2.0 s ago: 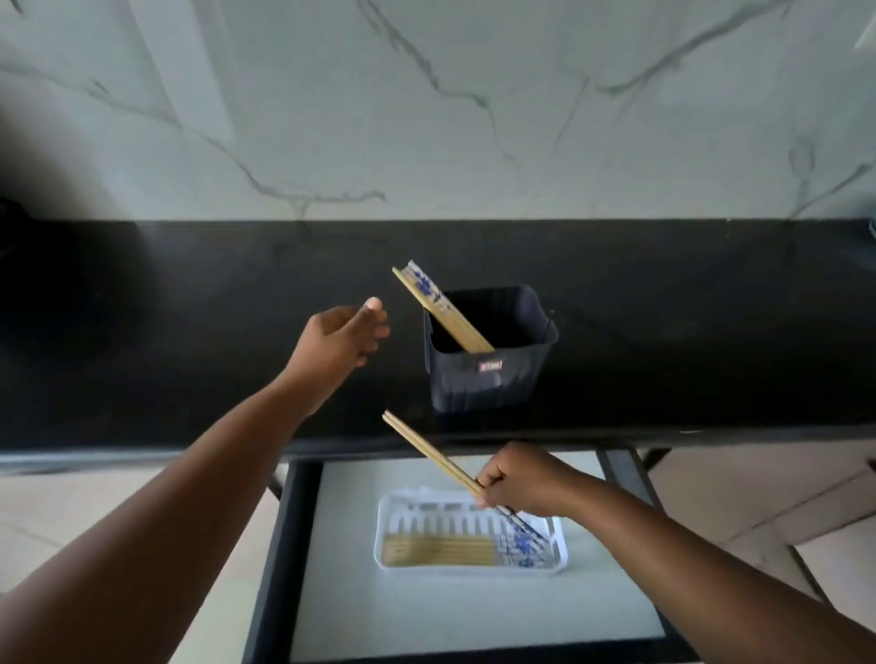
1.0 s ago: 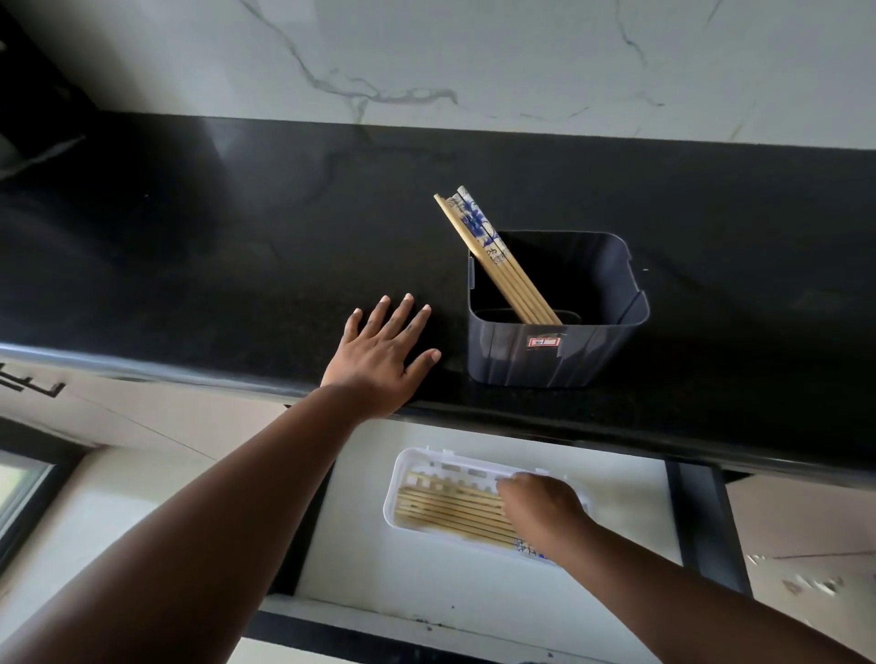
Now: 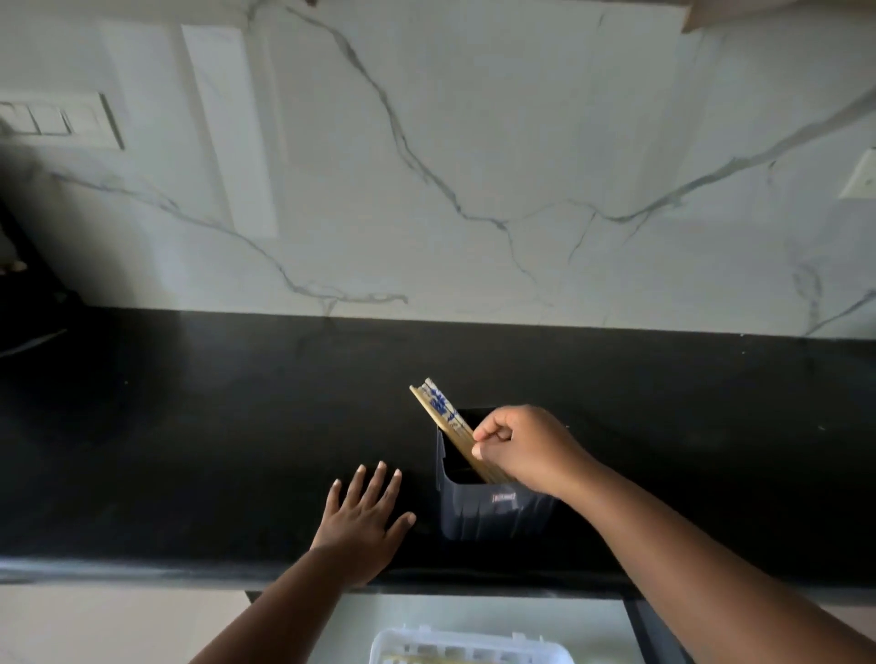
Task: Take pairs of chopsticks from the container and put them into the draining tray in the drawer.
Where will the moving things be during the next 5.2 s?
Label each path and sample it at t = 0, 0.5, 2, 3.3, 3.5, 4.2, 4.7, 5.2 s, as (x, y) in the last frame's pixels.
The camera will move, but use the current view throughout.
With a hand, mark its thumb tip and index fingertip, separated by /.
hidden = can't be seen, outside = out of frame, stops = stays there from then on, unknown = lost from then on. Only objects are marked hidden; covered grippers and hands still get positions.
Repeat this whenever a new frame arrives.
pair of bamboo chopsticks with blue-white ends: hidden (458, 429) (501, 347) (449, 375) (454, 385) (472, 394) (498, 589) outside
left hand: (408, 511)/(394, 466) (409, 511)/(395, 465) (410, 511)/(394, 459) (447, 280)/(446, 300) (460, 305)/(464, 315) (473, 331)/(477, 343) (390, 415)/(384, 440) (388, 510)/(365, 464)
right hand: (473, 451)/(475, 446) (461, 444)/(474, 436) (491, 330)/(493, 320) (448, 337)/(443, 328) (448, 352)/(443, 342) (460, 382)/(462, 376) (494, 602)/(502, 598) outside

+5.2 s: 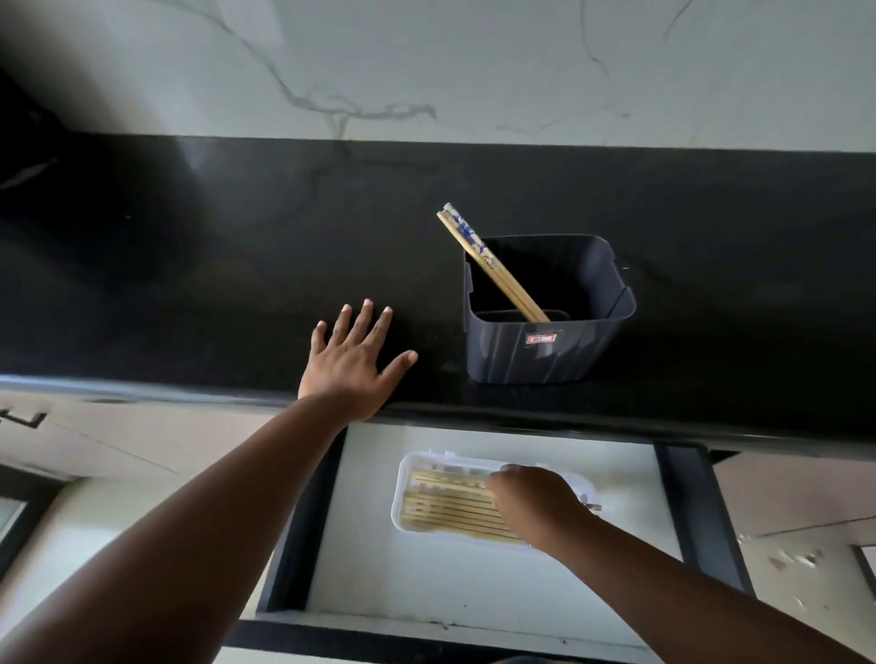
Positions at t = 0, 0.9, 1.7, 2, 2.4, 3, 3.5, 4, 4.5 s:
pair of bamboo chopsticks with blue-white ends: (504, 279) (504, 279) (504, 279) (504, 279) (491, 265) (500, 256) (541, 115) (510, 183) (494, 162)
left hand: (410, 351)/(385, 305) (410, 350)/(386, 303) (410, 353)/(383, 303) (409, 351)/(377, 300) (409, 351)/(378, 299) (409, 351)/(378, 299) (448, 223)/(464, 142) (485, 161)/(541, 156) (493, 75)/(514, 60)
right hand: (519, 498)/(511, 509) (500, 491)/(488, 485) (450, 428)/(441, 425) (512, 264)/(504, 274) (500, 288)/(515, 286) (504, 263)/(517, 269) (531, 43)/(544, 72) (503, 37)/(502, 83) (474, 68)/(474, 61)

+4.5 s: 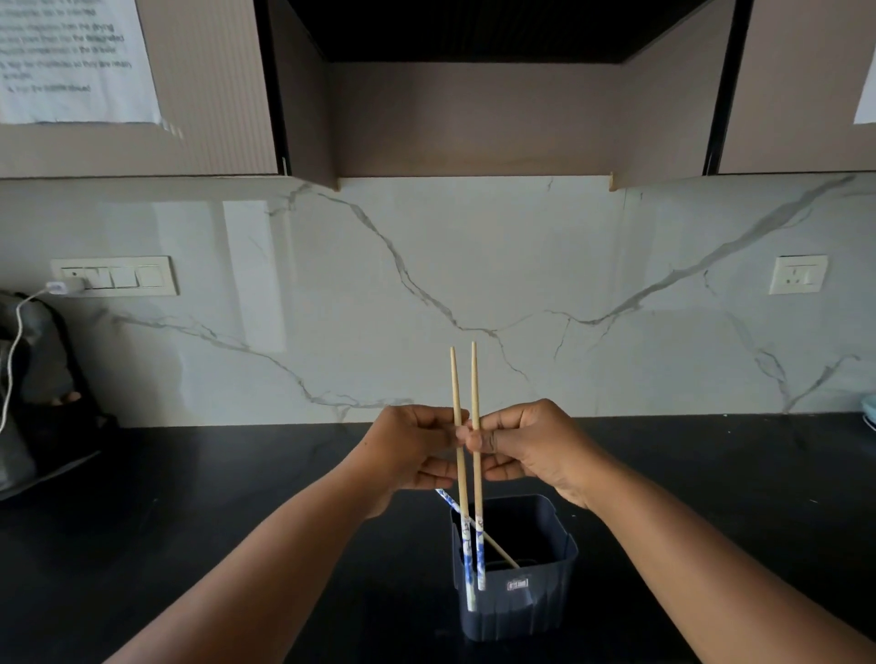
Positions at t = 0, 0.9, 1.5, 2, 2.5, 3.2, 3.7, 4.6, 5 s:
pair of bamboo chopsticks with blue-white ends: (469, 472) (486, 601) outside outside hidden hidden hidden hidden hidden
single bamboo chopstick with blue-white end: (487, 538) (487, 538) (487, 538) (487, 538) (487, 538) (478, 528) (479, 502) (485, 425) (476, 445)
left hand: (464, 434)/(472, 425) (431, 482)/(447, 508) (435, 600)/(410, 557) (435, 597)/(410, 555) (435, 599)/(410, 555) (433, 600)/(408, 553) (433, 600)/(408, 553) (488, 461)/(490, 455) (483, 428)/(493, 427)
right hand: (458, 440)/(457, 434) (474, 604)/(481, 608) outside outside outside (480, 539)/(489, 541) (471, 509)/(473, 516) (506, 374)/(534, 305) (517, 427)/(495, 423)

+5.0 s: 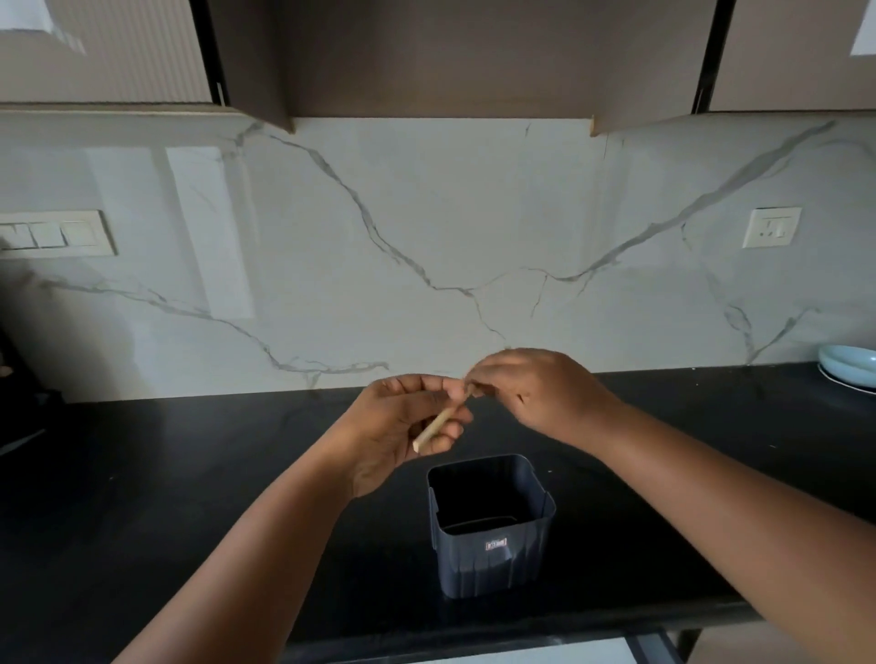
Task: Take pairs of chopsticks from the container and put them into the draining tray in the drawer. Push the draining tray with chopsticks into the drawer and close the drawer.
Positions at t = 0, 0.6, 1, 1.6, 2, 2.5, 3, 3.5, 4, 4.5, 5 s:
single bamboo chopstick with blue-white end: (452, 409) (468, 519) outside outside hidden hidden hidden hidden hidden hidden hidden
kitchen drawer with black handle: (541, 654) (541, 654) (541, 654) (541, 654) (541, 654) (541, 654) (541, 654) outside outside outside (506, 658)
left hand: (459, 391)/(470, 390) (446, 445)/(449, 452) (414, 536)/(399, 513) (422, 580)/(397, 535) (423, 580)/(396, 536) outside outside outside outside outside (422, 469)/(410, 460)
right hand: (496, 388)/(472, 385) (464, 529)/(460, 528) outside outside outside outside outside outside outside outside/(570, 660) (569, 486)/(566, 507)

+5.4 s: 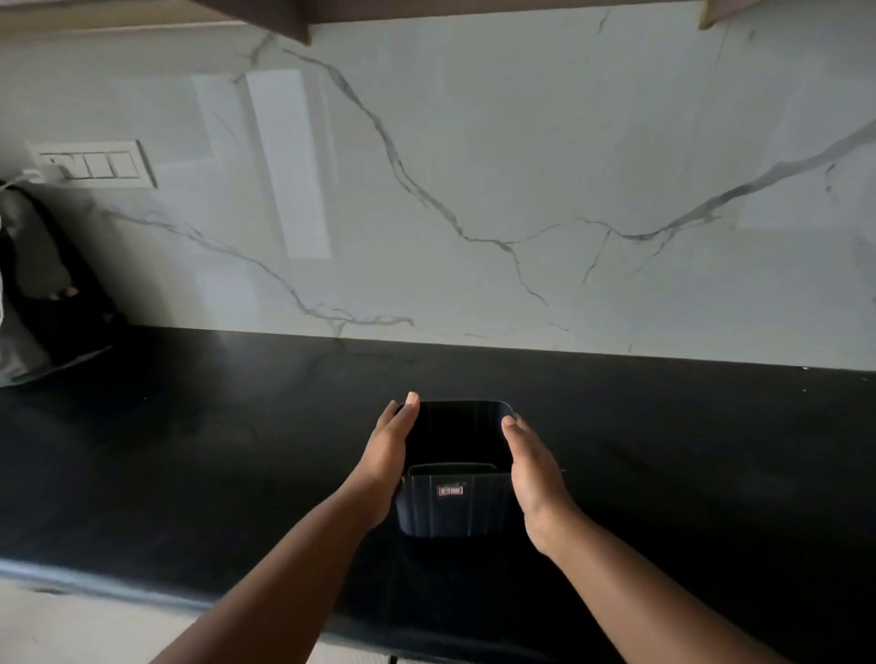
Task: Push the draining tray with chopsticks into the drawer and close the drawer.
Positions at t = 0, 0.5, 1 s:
dark gray plastic container: (456, 471) (453, 414) (443, 411)
left hand: (416, 393)/(409, 400) (441, 355)/(427, 364) (433, 292)/(405, 267)
right hand: (502, 420)/(509, 413) (504, 380)/(509, 379) (504, 282)/(543, 284)

